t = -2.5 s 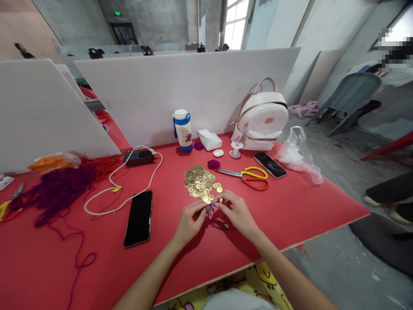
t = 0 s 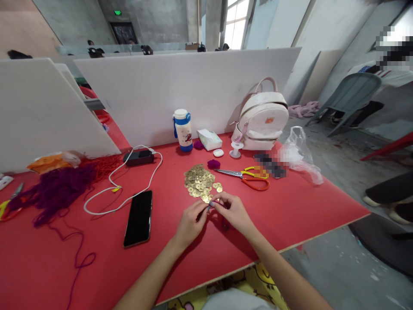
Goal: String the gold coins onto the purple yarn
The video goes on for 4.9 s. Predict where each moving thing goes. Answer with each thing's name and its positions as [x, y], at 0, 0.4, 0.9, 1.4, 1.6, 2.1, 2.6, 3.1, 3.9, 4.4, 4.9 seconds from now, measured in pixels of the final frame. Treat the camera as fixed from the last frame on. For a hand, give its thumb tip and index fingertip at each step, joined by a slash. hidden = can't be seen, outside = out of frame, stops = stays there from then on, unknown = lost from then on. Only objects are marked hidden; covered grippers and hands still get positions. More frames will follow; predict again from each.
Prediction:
right hand: [213, 202]/[211, 203] [213, 203]/[211, 203] [212, 203]/[210, 203] [217, 195]/[213, 204] [217, 196]/[213, 203] [212, 204]/[210, 203] [209, 205]/[208, 205] [212, 202]/[210, 202] [211, 204]/[208, 206] [210, 205]/[210, 202] [214, 202]/[211, 204]

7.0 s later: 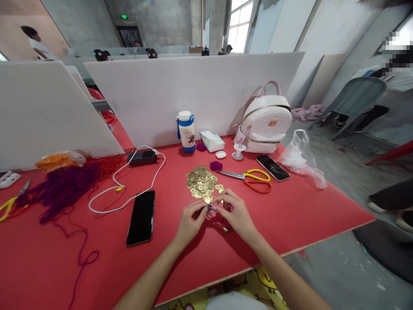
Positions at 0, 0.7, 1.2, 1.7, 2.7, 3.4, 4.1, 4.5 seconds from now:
purple yarn strand: [211, 212] [213, 213] [213, 214] [212, 211] [213, 212] [216, 205] [207, 206] [207, 206]
left hand: [208, 207]/[213, 212] [210, 207]/[214, 212] [209, 206]/[212, 210] [209, 206]/[212, 212] [210, 207]/[212, 208] [213, 207]/[212, 203] [206, 199]/[208, 204] [208, 200]/[209, 207]
right hand: [213, 205]/[211, 204] [214, 204]/[213, 206] [213, 205]/[212, 203] [215, 206]/[215, 210] [215, 213]/[212, 190] [222, 197]/[223, 210] [213, 203]/[208, 201] [211, 206]/[209, 202]

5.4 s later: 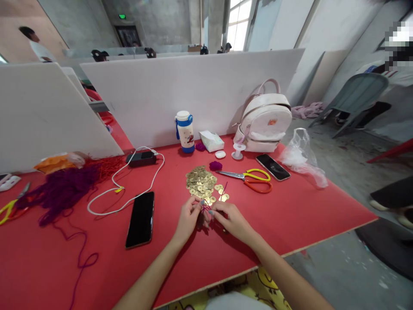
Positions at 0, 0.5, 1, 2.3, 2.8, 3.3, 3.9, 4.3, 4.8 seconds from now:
purple yarn strand: [206, 209] [206, 209] [210, 210] [219, 206] [220, 204] [218, 204] [219, 203] [220, 202] [204, 204]
left hand: [204, 201]/[203, 205] [201, 200]/[200, 206] [204, 201]/[203, 205] [210, 205]/[207, 211] [199, 198]/[198, 200] [198, 197]/[197, 200] [198, 197]/[197, 201] [200, 197]/[199, 202] [203, 198]/[202, 200]
right hand: [212, 211]/[215, 221] [209, 217]/[215, 227] [215, 204]/[217, 219] [232, 201]/[227, 204] [250, 205]/[246, 207] [237, 212]/[237, 219] [245, 203]/[245, 210] [246, 201]/[244, 205] [204, 208]/[204, 203]

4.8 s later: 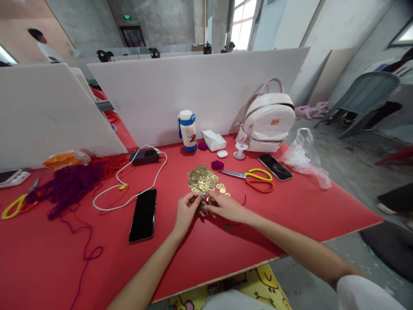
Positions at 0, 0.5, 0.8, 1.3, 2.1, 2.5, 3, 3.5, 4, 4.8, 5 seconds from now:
purple yarn strand: [205, 202] [207, 200] [206, 200] [206, 198] [208, 198] [205, 197] [205, 199] [214, 201] [217, 198] [201, 198] [202, 198]
left hand: [204, 196]/[203, 198] [206, 190]/[205, 194] [205, 191]/[205, 192] [207, 194]/[199, 192] [208, 194]/[205, 197] [206, 195]/[204, 200] [205, 197]/[204, 199] [207, 199]/[208, 201] [214, 206]/[212, 211] [200, 192]/[199, 192] [201, 193]/[201, 194]
right hand: [205, 206]/[205, 201] [207, 200]/[208, 196] [206, 201]/[207, 205] [209, 197]/[209, 199] [212, 196]/[211, 199] [210, 201]/[207, 203] [209, 200]/[209, 205] [217, 186]/[216, 188] [226, 172]/[221, 171] [204, 202]/[202, 196] [203, 205]/[204, 207]

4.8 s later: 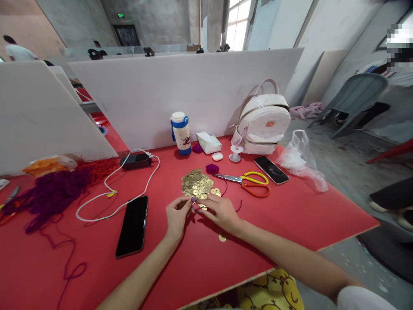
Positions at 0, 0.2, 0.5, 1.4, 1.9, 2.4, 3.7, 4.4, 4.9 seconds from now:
purple yarn strand: [195, 205] [196, 205] [199, 205] [205, 204] stops
left hand: [194, 199]/[194, 199] [196, 200]/[195, 201] [199, 204]/[200, 204] stops
right hand: [199, 210]/[196, 203] [198, 213]/[199, 214] [200, 214]/[197, 218] [208, 198]/[205, 203] [209, 197]/[206, 202] [208, 197]/[205, 200] [208, 196]/[207, 198] [209, 198]/[206, 198] [208, 203]/[205, 203]

